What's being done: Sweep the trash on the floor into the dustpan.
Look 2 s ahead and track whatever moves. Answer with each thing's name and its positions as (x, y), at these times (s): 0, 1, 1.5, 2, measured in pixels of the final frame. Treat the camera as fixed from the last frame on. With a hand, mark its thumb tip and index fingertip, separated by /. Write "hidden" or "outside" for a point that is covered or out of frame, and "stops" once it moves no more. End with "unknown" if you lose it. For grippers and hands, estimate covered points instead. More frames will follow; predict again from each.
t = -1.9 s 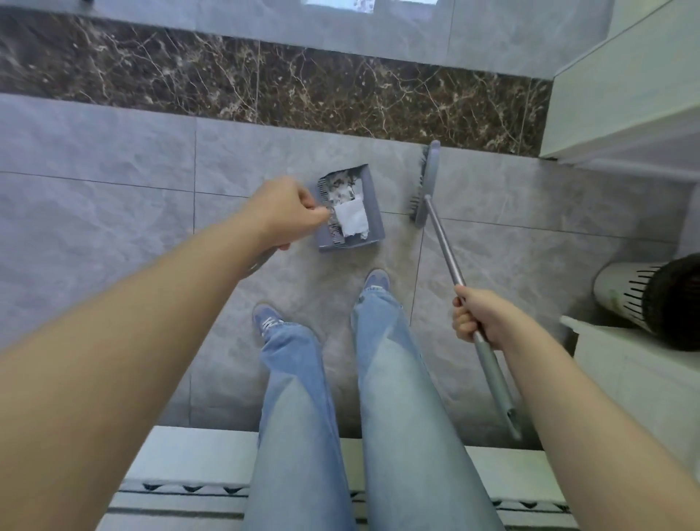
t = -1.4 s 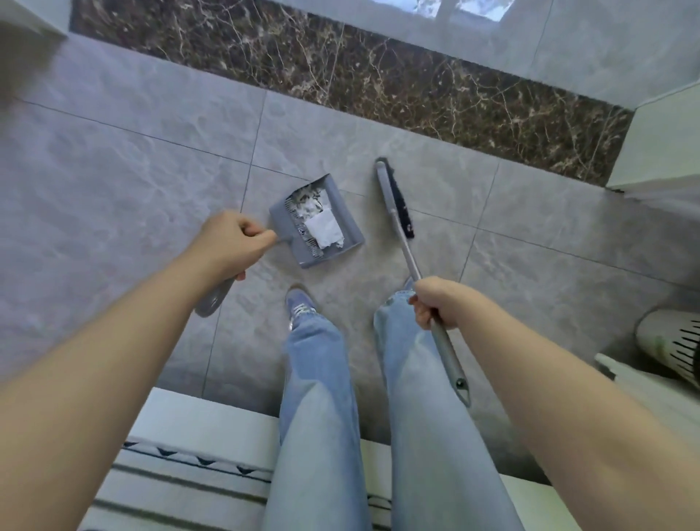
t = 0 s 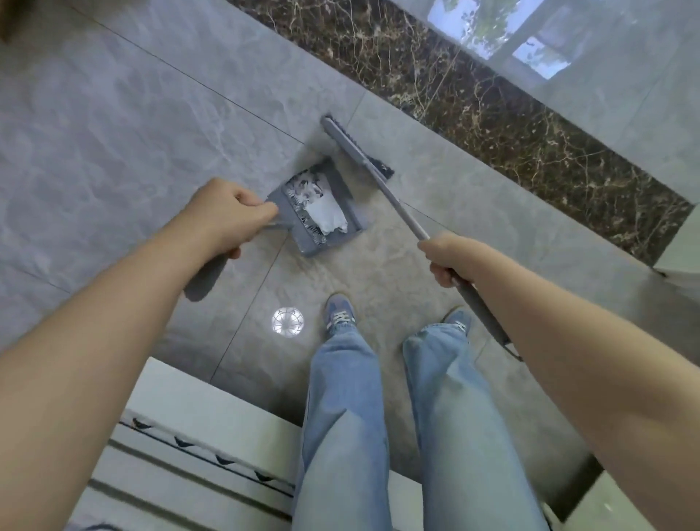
gray long-handled dustpan: (312, 210) (374, 283) (444, 345) (478, 387)
gray broom with metal shaft: (402, 214) (487, 380) (476, 440) (431, 423)
pile of paper scraps and white tissue: (318, 205) (384, 282) (454, 347) (486, 392)
left hand: (266, 208)/(260, 221) (321, 284)/(308, 280) (391, 343)/(387, 345) (432, 365)/(434, 379)
right hand: (426, 247)/(429, 260) (466, 414)/(461, 423) (445, 459)/(445, 466) (408, 437)/(411, 456)

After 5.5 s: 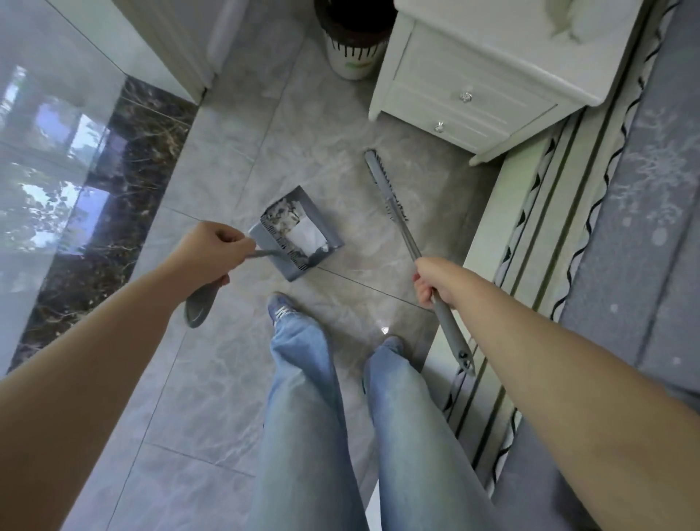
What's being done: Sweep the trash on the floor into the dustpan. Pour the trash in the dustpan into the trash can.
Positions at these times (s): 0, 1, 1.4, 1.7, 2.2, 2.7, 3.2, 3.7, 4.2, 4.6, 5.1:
gray long-handled dustpan: (291, 235) (122, 154) (117, 113) (141, 63) (155, 29) (119, 27) outside outside outside outside outside
gray broom with metal shaft: (411, 245) (265, 165) (241, 159) (271, 90) (273, 79) (230, 65) (204, 10) outside outside outside outside
pile of paper scraps and white tissue: (297, 229) (52, 115) (39, 50) outside outside outside outside outside hidden hidden hidden
left hand: (245, 246)/(239, 261) (88, 134)/(94, 157) (85, 98)/(89, 124) (117, 45)/(117, 70) (124, 34)/(125, 59) (110, 41)/(103, 68) outside/(51, 8) outside outside outside outside
right hand: (418, 270)/(417, 277) (273, 196)/(276, 179) (259, 180)/(250, 176) (280, 117)/(282, 107) (283, 112)/(290, 92) (240, 95)/(244, 88) (222, 50)/(230, 38) outside outside outside outside

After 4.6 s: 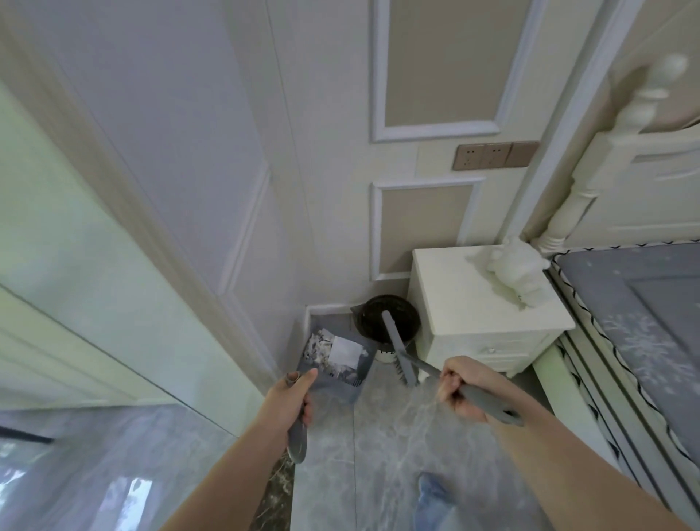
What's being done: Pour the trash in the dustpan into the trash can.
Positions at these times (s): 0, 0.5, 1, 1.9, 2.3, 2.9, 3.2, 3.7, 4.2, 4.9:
gray long-handled dustpan: (334, 361) (333, 352) (348, 306) (367, 244) (372, 256) (373, 257) (374, 262) stops
gray broom with metal shaft: (424, 367) (428, 379) (425, 353) (415, 312) (407, 304) (401, 301) (403, 302) (409, 309) stops
pile of paper scraps and white tissue: (337, 353) (335, 341) (351, 297) (374, 236) (380, 254) (377, 258) (378, 267) (370, 277) (372, 284) (372, 284)
left hand: (318, 371)/(307, 394) (321, 365)/(307, 384) (332, 334)/(323, 345) (361, 301)/(350, 302) (360, 322)/(358, 325) (362, 330)/(360, 337) (356, 330)/(363, 342) (347, 332)/(344, 348) (340, 345)/(336, 362) (340, 345)/(337, 358)
right hand: (440, 383)/(452, 373) (443, 392)/(453, 385) (437, 356)/(444, 356) (424, 328)/(435, 322) (409, 326)/(419, 320) (404, 326)/(414, 319) (409, 323)/(419, 319) (415, 331)/(423, 325) (410, 328)/(417, 322) (409, 335)/(410, 327)

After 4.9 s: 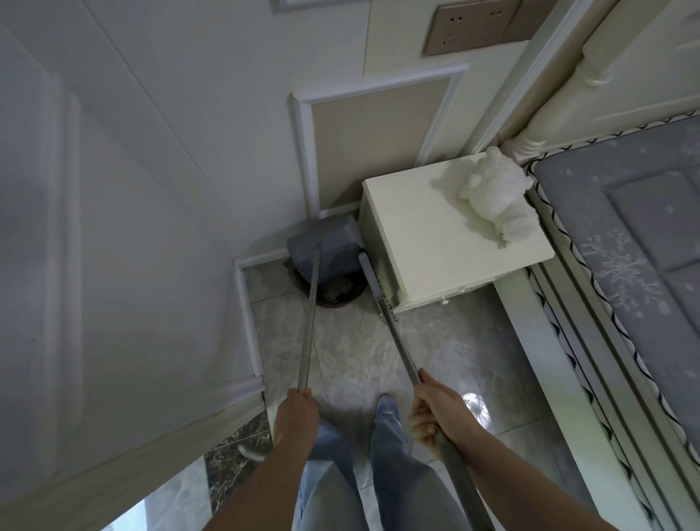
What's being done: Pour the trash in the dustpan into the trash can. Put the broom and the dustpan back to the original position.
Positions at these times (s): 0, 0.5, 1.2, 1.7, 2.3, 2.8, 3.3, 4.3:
gray long-handled dustpan: (325, 250) (326, 259) (326, 249) (325, 275) (311, 325) (295, 408) (303, 398) (309, 419)
gray broom with metal shaft: (404, 354) (394, 355) (375, 358) (374, 320) (361, 306) (347, 318) (356, 302) (338, 296)
left hand: (304, 388)/(304, 403) (299, 395)/(298, 413) (299, 394)/(302, 417) (321, 346)/(330, 350) (316, 225)/(291, 308) (292, 196)/(251, 302) (246, 241)/(226, 241) (252, 231)/(236, 214)
right hand: (411, 393)/(415, 392) (405, 398)/(418, 406) (392, 385)/(407, 392) (404, 339)/(408, 331) (373, 265)/(377, 260) (357, 279)/(317, 259) (329, 244)/(343, 239) (295, 235)/(314, 223)

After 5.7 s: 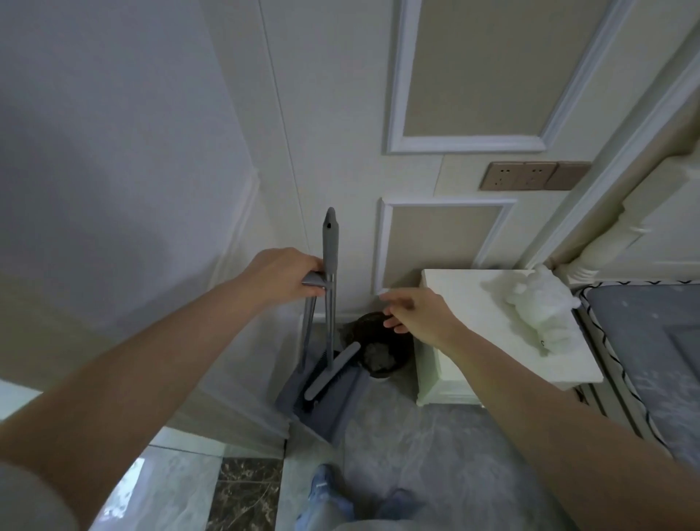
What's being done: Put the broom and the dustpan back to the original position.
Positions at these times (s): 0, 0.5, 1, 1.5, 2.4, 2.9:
gray long-handled dustpan: (317, 396) (342, 399) (321, 368) (307, 323) (328, 309) (320, 303)
gray broom with metal shaft: (330, 326) (345, 343) (333, 338) (317, 310) (337, 297) (326, 295)
left hand: (328, 289)/(329, 272) (323, 314)/(318, 309) (321, 320)/(317, 319) (310, 292)/(314, 299) (325, 283)/(326, 281) (318, 277)/(315, 281)
right hand: (395, 306)/(383, 297) (427, 336)/(413, 329) (409, 324)/(394, 319) (374, 328)/(362, 319) (366, 325)/(358, 319) (362, 333)/(354, 326)

